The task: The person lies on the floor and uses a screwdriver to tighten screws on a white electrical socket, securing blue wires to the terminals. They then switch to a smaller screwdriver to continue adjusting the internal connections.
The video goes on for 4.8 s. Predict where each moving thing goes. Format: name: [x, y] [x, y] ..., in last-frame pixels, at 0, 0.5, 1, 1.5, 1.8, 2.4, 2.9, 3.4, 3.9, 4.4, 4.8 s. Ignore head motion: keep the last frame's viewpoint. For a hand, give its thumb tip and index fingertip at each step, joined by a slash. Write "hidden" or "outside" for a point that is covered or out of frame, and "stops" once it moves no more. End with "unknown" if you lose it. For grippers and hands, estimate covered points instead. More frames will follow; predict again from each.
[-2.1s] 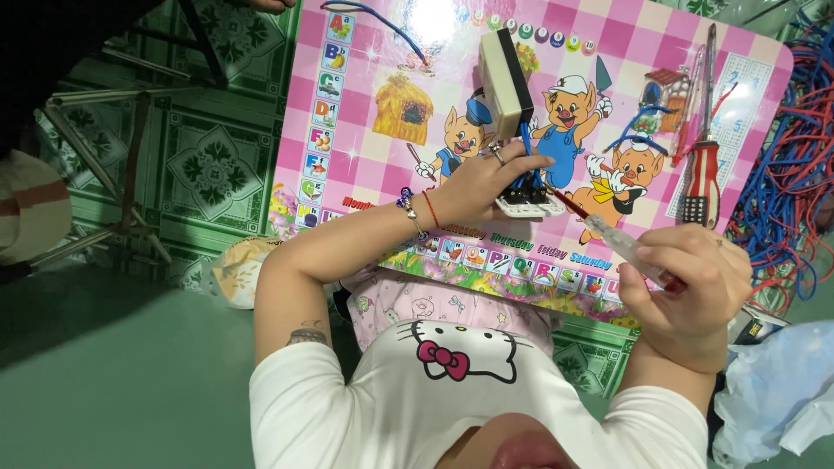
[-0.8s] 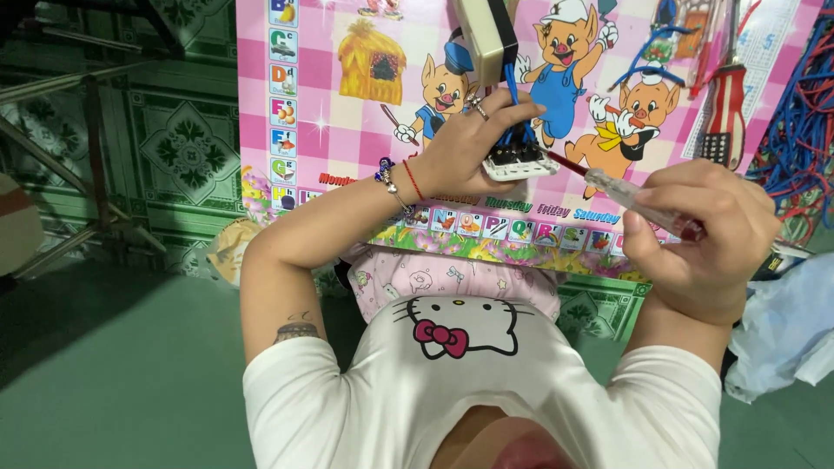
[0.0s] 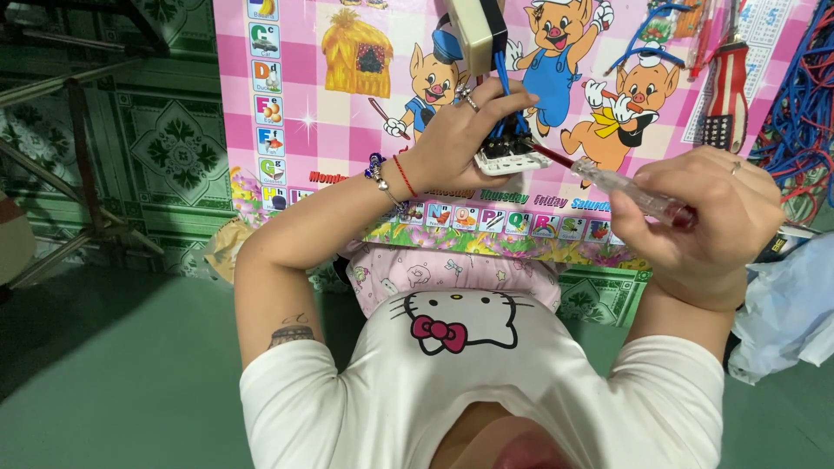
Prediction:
small clear-handled tester screwdriver: [612, 182] [619, 185] [614, 187] [609, 185] [619, 184] [622, 186] [616, 187] [610, 198] [622, 197] [615, 191] [614, 182]
right hand: [611, 179]/[650, 183] [616, 185]/[661, 187] [617, 192]/[667, 186] [614, 184]/[659, 194] [627, 183]/[672, 190] [621, 182]/[676, 182] [621, 188]/[661, 191] [608, 207]/[649, 213] [622, 205]/[665, 202] [605, 189]/[656, 192] [609, 178]/[660, 181]

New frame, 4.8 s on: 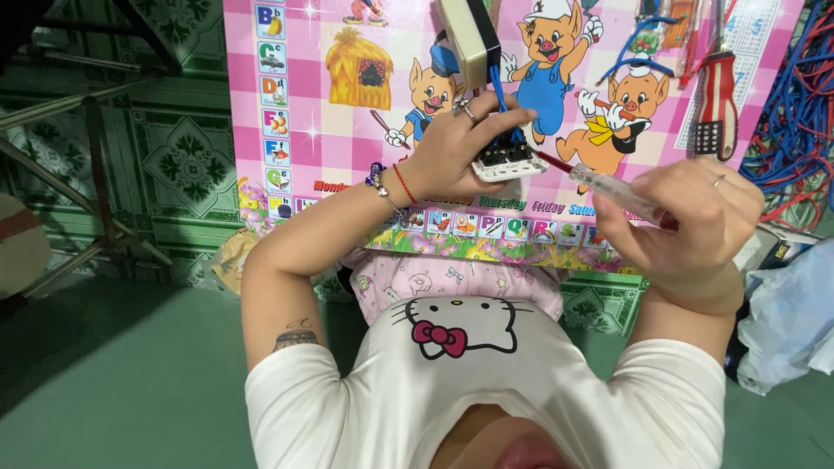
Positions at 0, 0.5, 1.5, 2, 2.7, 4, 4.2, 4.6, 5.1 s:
small clear-handled tester screwdriver: [603, 185] [629, 198] hidden hidden hidden hidden hidden hidden hidden
left hand: [508, 174]/[531, 116] [536, 173]/[542, 112] [511, 177]/[535, 118] [509, 173]/[533, 121] [512, 173]/[541, 118] [516, 176]/[540, 116] stops
right hand: [598, 181]/[646, 182] [636, 206]/[684, 194] [529, 146]/[543, 153] [532, 148]/[541, 158] [552, 159]/[544, 147] [553, 164]/[544, 149] [553, 167]/[541, 150] [556, 166]/[539, 149] [538, 155]/[546, 144]

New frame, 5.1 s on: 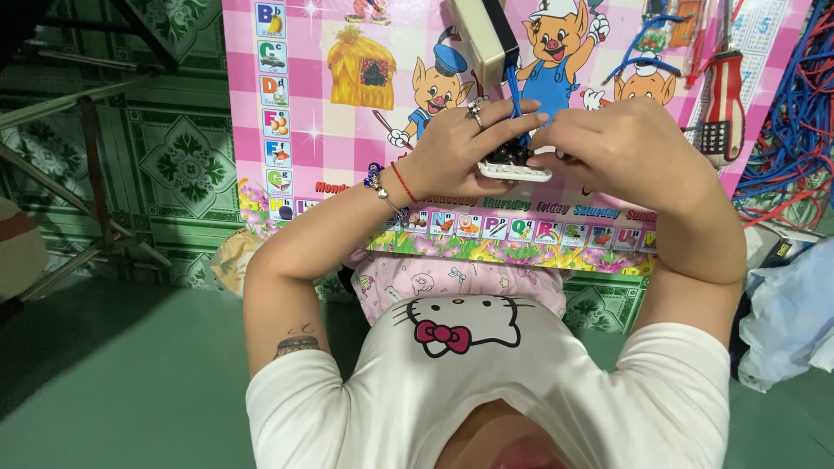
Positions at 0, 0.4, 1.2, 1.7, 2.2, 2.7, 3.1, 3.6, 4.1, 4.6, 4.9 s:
right hand: [540, 154]/[549, 143] [566, 160]/[539, 149] [564, 159]/[532, 141] [541, 146]/[545, 155] [546, 145]/[542, 153] [546, 147]/[545, 154] [549, 146]/[542, 152] [554, 148]/[537, 154] [669, 37]/[665, 32] [668, 35]/[674, 28] [720, 1]/[724, 31]

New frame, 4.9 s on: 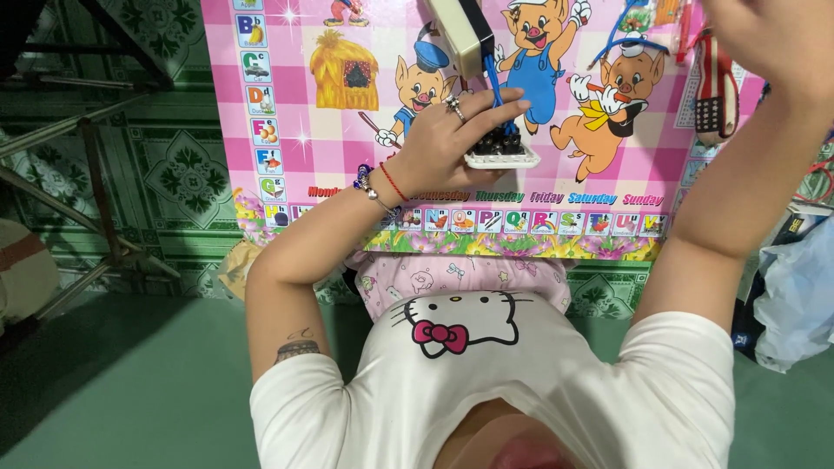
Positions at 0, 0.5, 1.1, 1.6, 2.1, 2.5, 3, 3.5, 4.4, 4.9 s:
small clear-handled tester screwdriver: hidden [626, 182] [518, 152] [506, 158] [542, 160] [523, 162] [527, 159] [553, 161] [544, 161] [546, 161]
left hand: [505, 160]/[523, 104] [498, 132]/[515, 81] [503, 142]/[524, 97] [495, 141]/[524, 97] [497, 142]/[521, 90] [497, 142]/[522, 92] [504, 142]/[523, 90] [494, 140]/[522, 90] stops
right hand: outside/[716, 1] [630, 247]/[690, 213] [513, 161]/[569, 179] [504, 164]/[545, 192] [519, 158]/[599, 185] [505, 154]/[541, 178] [524, 151]/[569, 183] [554, 159]/[587, 138] [556, 147]/[576, 160] [556, 144]/[589, 170]

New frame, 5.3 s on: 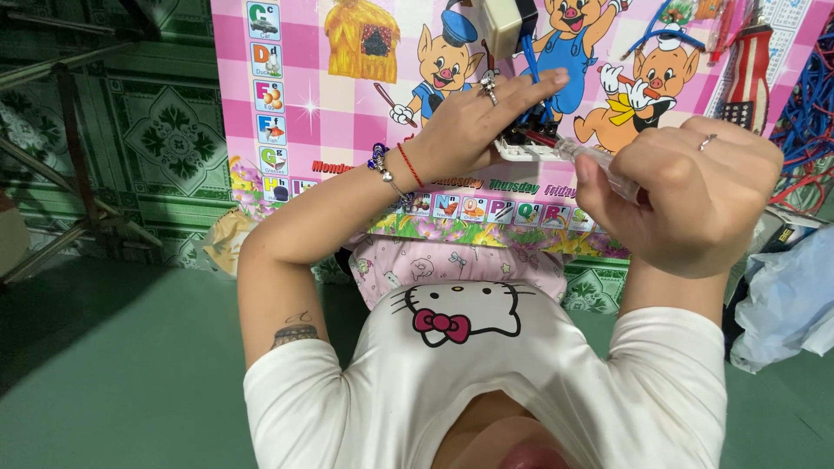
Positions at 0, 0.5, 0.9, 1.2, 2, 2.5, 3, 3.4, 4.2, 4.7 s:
small clear-handled tester screwdriver: [584, 156] [577, 157] [570, 157] [574, 156] [566, 155] stops
left hand: [515, 124]/[557, 80] [514, 126]/[558, 80] [522, 131]/[558, 81] [510, 125]/[557, 79] [516, 129]/[561, 79] [511, 129]/[558, 81] [509, 130]/[559, 86] [506, 127]/[562, 87] [527, 151]/[558, 84] [534, 152]/[556, 81]
right hand: [588, 134]/[626, 170] [589, 143]/[616, 174] [574, 146]/[607, 169] [567, 141]/[614, 170] [556, 145]/[598, 172] [549, 151]/[587, 181] [546, 158]/[585, 178] [555, 144]/[584, 167] [562, 162]/[577, 164] [555, 139]/[596, 150]

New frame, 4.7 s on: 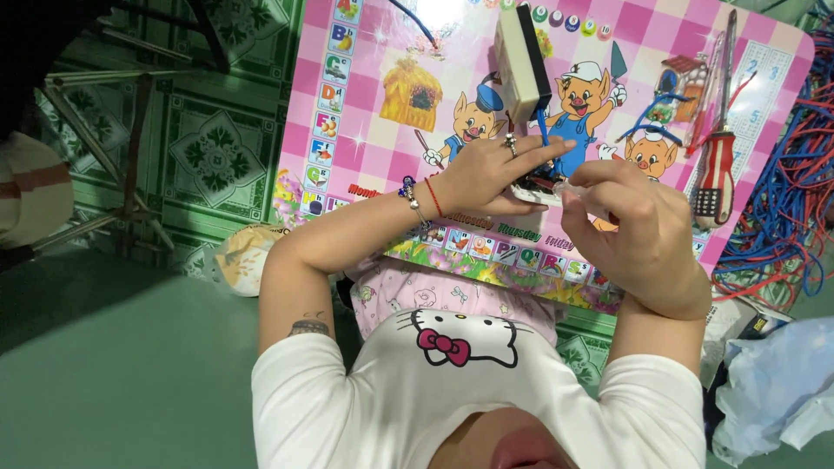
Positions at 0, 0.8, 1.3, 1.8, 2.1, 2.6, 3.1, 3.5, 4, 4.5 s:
small clear-handled tester screwdriver: [568, 193] [583, 194] [585, 196] [574, 192] [584, 201] [584, 207] [587, 214] [578, 217] [581, 215] [567, 208]
left hand: [541, 204]/[565, 146] [545, 191]/[553, 150] [548, 192]/[550, 161] [536, 194]/[550, 167] [538, 197]/[551, 168] [542, 208]/[539, 174] stops
right hand: [564, 184]/[597, 189] [571, 201]/[612, 174] [566, 186]/[606, 178] [565, 193]/[594, 186] [573, 198]/[592, 208] [578, 207]/[628, 243] [575, 205]/[612, 241] [539, 225]/[607, 240] [589, 221]/[605, 231] [577, 198]/[595, 220]

